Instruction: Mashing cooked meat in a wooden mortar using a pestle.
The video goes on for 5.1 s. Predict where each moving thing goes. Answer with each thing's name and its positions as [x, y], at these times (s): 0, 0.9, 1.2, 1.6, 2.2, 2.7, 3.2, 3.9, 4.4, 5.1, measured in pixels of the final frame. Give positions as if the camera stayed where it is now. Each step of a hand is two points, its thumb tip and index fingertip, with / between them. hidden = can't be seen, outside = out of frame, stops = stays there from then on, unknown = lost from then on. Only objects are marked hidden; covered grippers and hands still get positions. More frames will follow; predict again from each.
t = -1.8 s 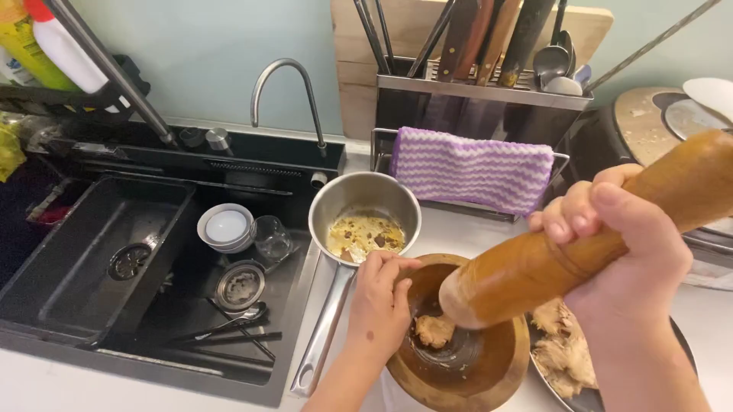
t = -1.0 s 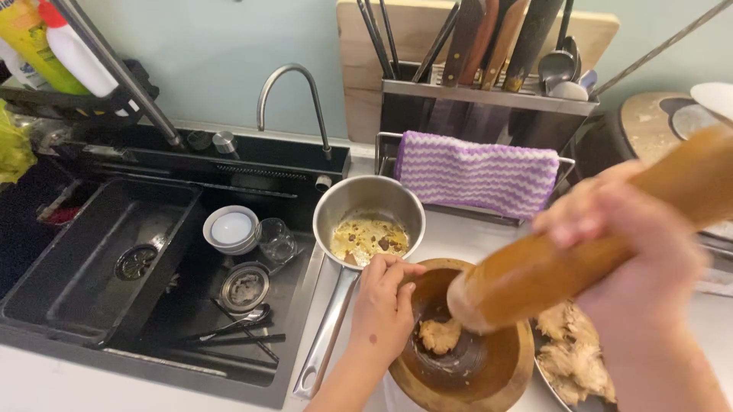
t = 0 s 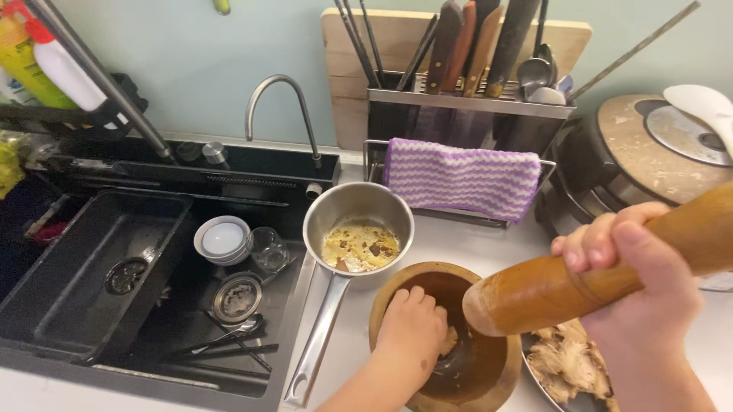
wooden pestle: [607, 269] [525, 283] [577, 241] [565, 242] [475, 281] [486, 279] [505, 258] [470, 291] [604, 265] [613, 269]
piece of cooked meat: [448, 339] [417, 341] [417, 341] [417, 341] [417, 341] [417, 341] [417, 341] [417, 341] [444, 353] [443, 336]
left hand: [424, 341]/[428, 322] [401, 290]/[420, 278] [396, 289]/[413, 278] [397, 288]/[413, 277] [395, 292]/[413, 277] [396, 291]/[406, 273] [397, 288]/[398, 261] [398, 289]/[399, 266] [424, 349]/[428, 334] [433, 314]/[432, 310]
right hand: [632, 231]/[626, 255] [506, 253]/[508, 252] [605, 192]/[602, 220] [579, 197]/[574, 213] [460, 253]/[473, 248] [467, 241]/[472, 242] [485, 226]/[489, 226] [448, 274]/[459, 262] [599, 230]/[599, 246] [655, 218]/[651, 246]

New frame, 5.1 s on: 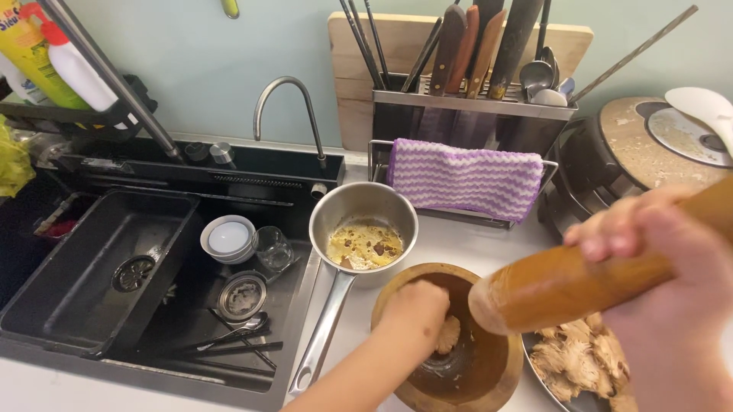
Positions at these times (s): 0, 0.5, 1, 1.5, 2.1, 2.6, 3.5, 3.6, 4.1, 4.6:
wooden pestle: [613, 265] [564, 248] [557, 243] [545, 248] [498, 272] [542, 254] [555, 250] [539, 258] [477, 287] [505, 283]
piece of cooked meat: [447, 334] [404, 331] stops
left hand: [436, 313]/[435, 310] [398, 289]/[415, 270] [402, 289]/[417, 270] [405, 289]/[418, 270] [404, 291]/[417, 273] [401, 286]/[414, 271] [403, 286]/[417, 271] [405, 289]/[418, 272] [403, 288]/[416, 271] [405, 293]/[418, 275]
right hand: [652, 216]/[649, 243] [576, 202]/[569, 217] [557, 203]/[557, 223] [550, 207]/[541, 224] [488, 239]/[490, 239] [551, 207]/[544, 218] [562, 211]/[558, 227] [533, 221]/[534, 229] [457, 268]/[466, 265] [499, 249]/[501, 253]

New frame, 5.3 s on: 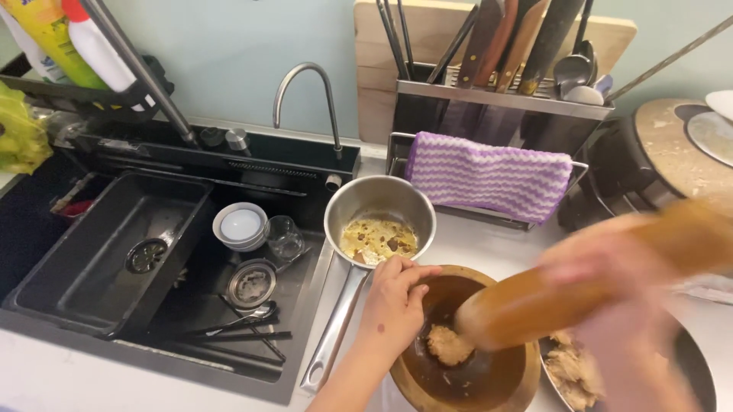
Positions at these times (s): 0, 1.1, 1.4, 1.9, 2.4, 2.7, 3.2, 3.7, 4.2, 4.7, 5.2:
wooden pestle: [601, 280] [584, 290] [538, 306] [573, 285] [602, 289] [527, 291] [537, 282] [580, 249] [601, 254] [581, 273] [652, 276]
piece of cooked meat: [449, 344] [449, 344] [449, 344] [449, 344] [449, 344] [449, 344] [449, 344] [449, 344] [449, 344] [449, 344] [479, 361]
left hand: [422, 290]/[436, 273] [422, 290]/[435, 272] [422, 289]/[435, 271] [420, 286]/[433, 271] [422, 288]/[434, 272] [421, 288]/[434, 272] [418, 283]/[432, 268] [425, 279]/[434, 262] [426, 281]/[434, 264] [425, 282]/[434, 264] [461, 385]/[451, 335]
right hand: [605, 247]/[593, 267] [628, 266]/[612, 280] [535, 275]/[535, 285] [575, 265]/[572, 272] [642, 259]/[629, 275] [532, 260]/[529, 267] [543, 242]/[535, 257] [585, 212]/[582, 228] [607, 214]/[596, 233] [578, 246]/[577, 251] [727, 234]/[705, 260]

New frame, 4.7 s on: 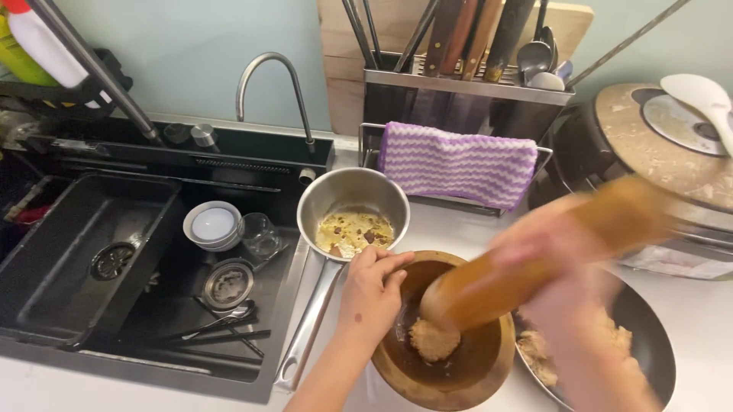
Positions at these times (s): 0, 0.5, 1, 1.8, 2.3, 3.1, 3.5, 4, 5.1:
wooden pestle: [547, 257] [613, 257] [628, 270] [583, 236] [565, 245] [578, 263] [575, 262] [522, 271] [557, 243]
piece of cooked meat: [434, 339] [450, 347] [451, 332] [415, 335] stops
left hand: [402, 274]/[410, 256] [441, 373]/[431, 324] [437, 323]/[434, 320] [401, 275]/[413, 266] [403, 277]/[413, 265] [397, 276]/[404, 272] stops
right hand: [544, 231]/[544, 236] [678, 214]/[659, 239] [688, 224]/[672, 247] [651, 173]/[632, 195] [582, 201]/[571, 220] [651, 224]/[634, 256] [635, 206]/[620, 236] [522, 233]/[520, 239] [575, 200]/[569, 214]

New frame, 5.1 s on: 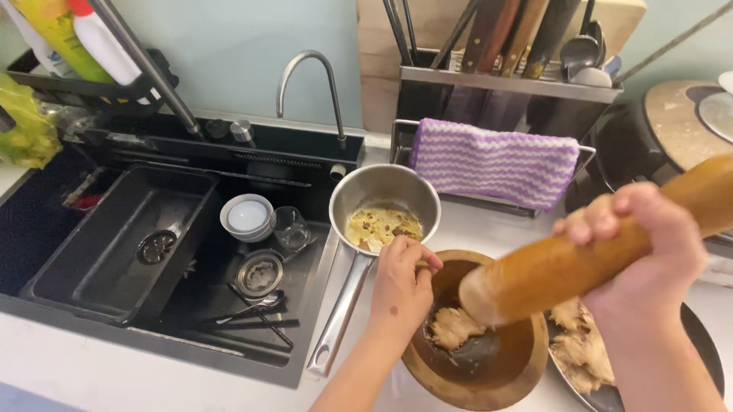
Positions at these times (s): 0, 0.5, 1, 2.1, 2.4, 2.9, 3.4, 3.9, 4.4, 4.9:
wooden pestle: [601, 250] [611, 255] [559, 269] [597, 251] [527, 272] [571, 267] [643, 268] [646, 271] [623, 253] [553, 275]
piece of cooked meat: [455, 327] [455, 327] [455, 327] [455, 327] [455, 327] [455, 327] [482, 322] [453, 322] stops
left hand: [423, 271]/[433, 268] [422, 274]/[430, 271] [422, 274]/[428, 272] [424, 275]/[427, 272] [423, 274]/[425, 270] [439, 294]/[448, 295] [468, 325]/[455, 321] [441, 291]/[449, 275] [421, 281]/[430, 267] [425, 279]/[432, 266]
right hand: [623, 204]/[615, 220] [681, 201]/[659, 231] [559, 235]/[564, 240] [595, 216]/[592, 226] [518, 242]/[526, 240] [569, 234]/[568, 246] [680, 234]/[668, 256] outside/[720, 250] [702, 206]/[678, 234] [550, 242]/[550, 254]

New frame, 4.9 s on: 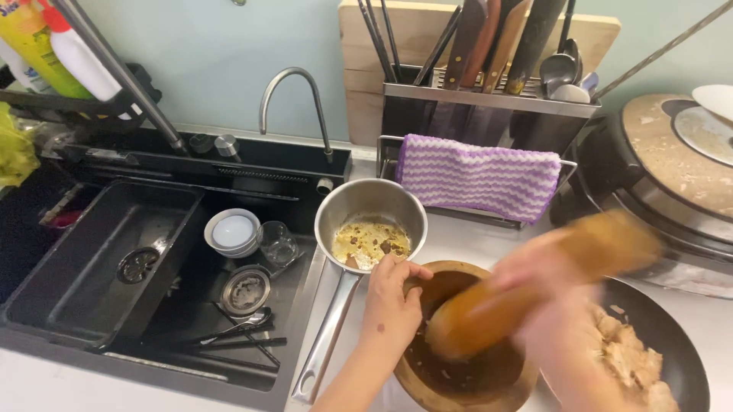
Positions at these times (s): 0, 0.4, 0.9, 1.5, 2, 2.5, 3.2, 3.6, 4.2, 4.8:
wooden pestle: [541, 286] [561, 282] [521, 297] [595, 266] [595, 249] [536, 279] [589, 270] [613, 271] [653, 278] [525, 291]
piece of cooked meat: [441, 342] [441, 342] [441, 342] [441, 342] [441, 342] [441, 342] [441, 342] [441, 342] [473, 359] [445, 359]
left hand: [416, 291]/[423, 279] [416, 292]/[423, 281] [414, 292]/[422, 281] [414, 289]/[421, 281] [413, 292]/[422, 282] [415, 293]/[422, 284] [416, 290]/[422, 283] [443, 335]/[442, 321] [469, 343]/[460, 340] [417, 287]/[433, 281]
right hand: [536, 254]/[537, 266] [546, 251]/[542, 257] [510, 273]/[514, 278] [624, 227]/[614, 253] [632, 207]/[620, 233] [561, 231]/[564, 245] [614, 230]/[606, 246] [632, 239]/[627, 265] [707, 232]/[687, 257] [525, 253]/[526, 257]

